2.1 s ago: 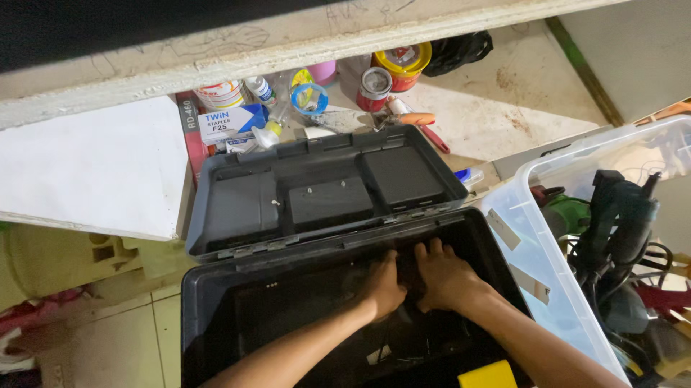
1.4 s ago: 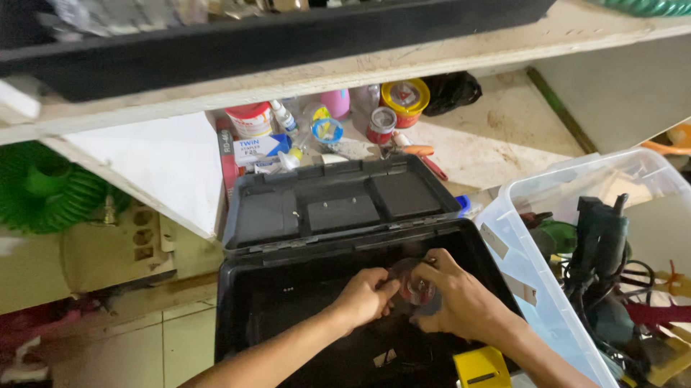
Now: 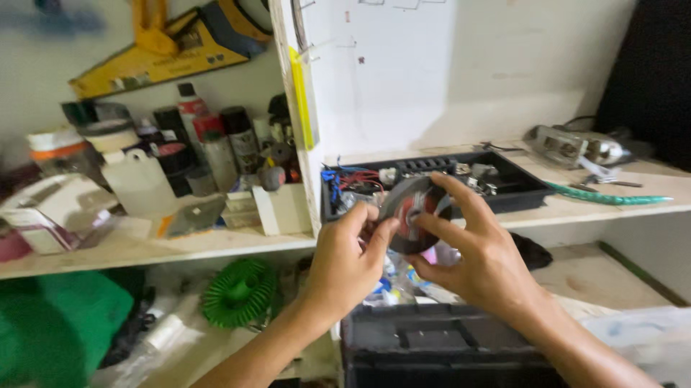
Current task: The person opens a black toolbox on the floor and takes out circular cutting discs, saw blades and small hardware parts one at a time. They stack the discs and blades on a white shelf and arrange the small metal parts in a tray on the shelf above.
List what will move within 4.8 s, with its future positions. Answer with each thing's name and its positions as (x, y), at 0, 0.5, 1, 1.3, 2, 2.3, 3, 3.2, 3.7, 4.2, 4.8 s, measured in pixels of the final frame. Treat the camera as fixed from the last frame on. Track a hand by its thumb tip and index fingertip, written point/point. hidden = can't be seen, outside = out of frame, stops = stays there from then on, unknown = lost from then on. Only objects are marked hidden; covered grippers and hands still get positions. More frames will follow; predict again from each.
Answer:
black cutting disc with red label: (416, 214) (384, 52) (344, 2) (329, 8) (315, 15) (317, 9) stops
left hand: (396, 222)/(383, 230) (350, 76)/(357, 32) (324, 9)/outside (319, 30)/(320, 20) (325, 35)/(324, 29) (322, 25)/(321, 27) (440, 246)/(447, 243) (464, 334)/(464, 330) outside outside outside/(444, 378)
right hand: (417, 262)/(419, 217) (368, 105)/(386, 62) (326, 34)/(345, 10) (313, 41)/(328, 22) (311, 54)/(312, 43) (346, 51)/(344, 46) (459, 252)/(452, 246) (484, 329)/(478, 315) outside outside outside/(463, 378)

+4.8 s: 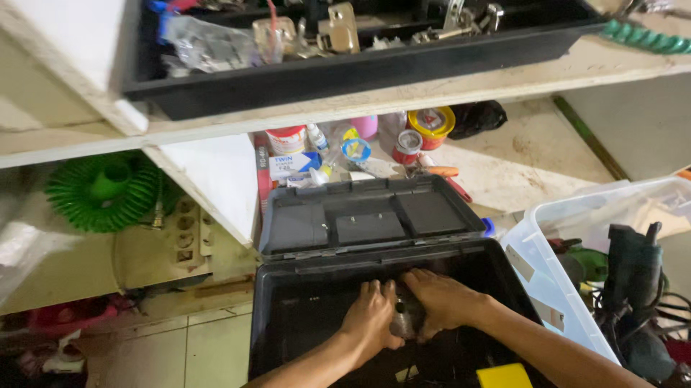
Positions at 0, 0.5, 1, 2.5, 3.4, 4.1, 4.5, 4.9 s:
small toothed steel saw blade: (405, 310) (402, 332) outside hidden outside outside hidden hidden
left hand: (398, 347)/(386, 281) (393, 370)/(382, 290) (345, 378)/(369, 298) unknown
right hand: (426, 340)/(406, 283) (427, 368)/(410, 282) (415, 372)/(443, 238) outside outside outside outside (307, 15)/outside

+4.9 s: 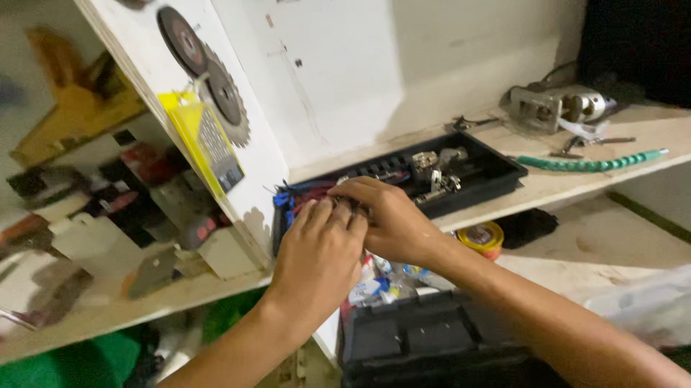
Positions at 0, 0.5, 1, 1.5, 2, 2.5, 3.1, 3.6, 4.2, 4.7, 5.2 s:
gray-brown grinding disc with red label: outside outside outside outside outside (504, 376) (468, 351) (394, 299) (280, 177) (242, 83) (204, 38)
left hand: (352, 249)/(351, 219) outside/(486, 377) outside outside/(496, 387) outside/(490, 378) outside/(475, 358) outside/(431, 334) (381, 342)/(361, 287) (265, 220)/(236, 172) (264, 137)/(212, 86) (279, 108)/(218, 64)
right hand: (349, 223)/(331, 190) (505, 382)/(489, 360) outside outside/(519, 374) outside/(509, 362) outside/(499, 345) outside/(471, 366) (404, 352)/(408, 316) (298, 229)/(297, 191) (244, 128)/(252, 93) (207, 78)/(208, 50)

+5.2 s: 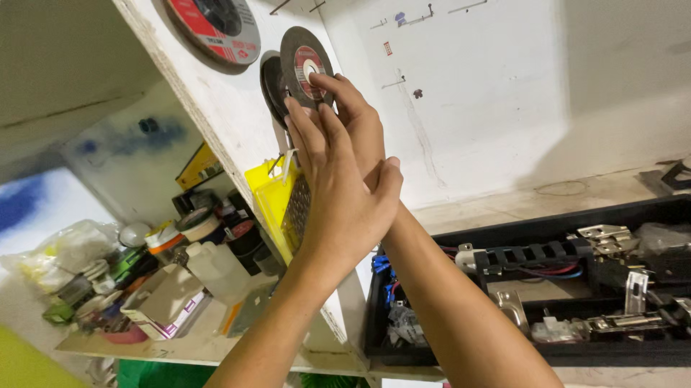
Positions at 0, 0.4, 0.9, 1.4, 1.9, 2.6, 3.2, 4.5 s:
gray-brown grinding disc with red label: (308, 71) (294, 89) (283, 86) (283, 86) hidden hidden hidden hidden
left hand: (395, 162)/(320, 106) (401, 171)/(326, 109) (413, 191)/(330, 122) (502, 320)/(392, 218) outside outside outside outside
right hand: (308, 120)/(312, 84) (310, 147)/(314, 115) (322, 160)/(327, 128) (380, 241)/(390, 193) outside outside outside outside

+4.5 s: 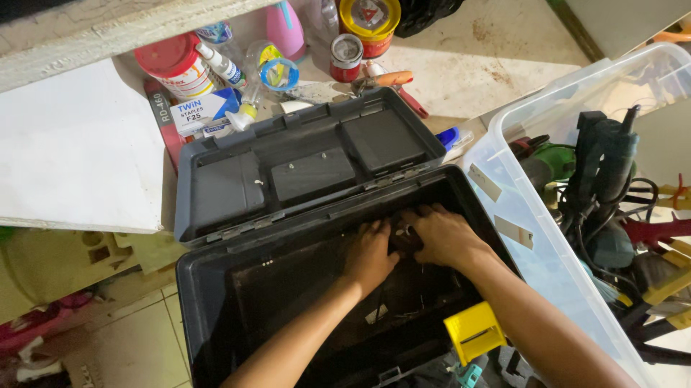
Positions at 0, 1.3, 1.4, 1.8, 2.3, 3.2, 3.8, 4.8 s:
dark cutting disc with worn red and white label: (405, 234) (349, 260) (311, 272) hidden hidden hidden hidden hidden
left hand: (398, 256)/(388, 223) (347, 274)/(321, 216) (327, 276)/(295, 211) (19, 255)/outside unknown
right hand: (420, 258)/(405, 215) (384, 285)/(372, 228) (367, 288)/(351, 220) (143, 260)/outside unknown

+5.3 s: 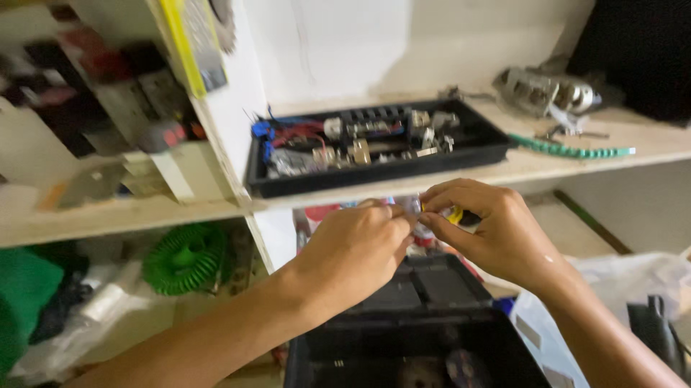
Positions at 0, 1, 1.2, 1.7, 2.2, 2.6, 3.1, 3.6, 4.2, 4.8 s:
cutting disc with blue label: (464, 370) (464, 370) (464, 370) (452, 345) (448, 344) (454, 326) (444, 245) (360, 92) outside outside
left hand: (405, 239)/(395, 236) (439, 334)/(429, 333) (440, 344)/(433, 339) (444, 347)/(439, 338) (441, 352)/(432, 338) (446, 336)/(437, 315) (427, 270)/(419, 247) (309, 119)/(315, 76) outside outside
right hand: (432, 220)/(429, 209) (457, 337)/(452, 326) (454, 347)/(448, 321) (458, 349)/(452, 318) (462, 355)/(444, 314) (459, 343)/(450, 301) (452, 284)/(439, 232) (369, 142)/(349, 68) outside outside

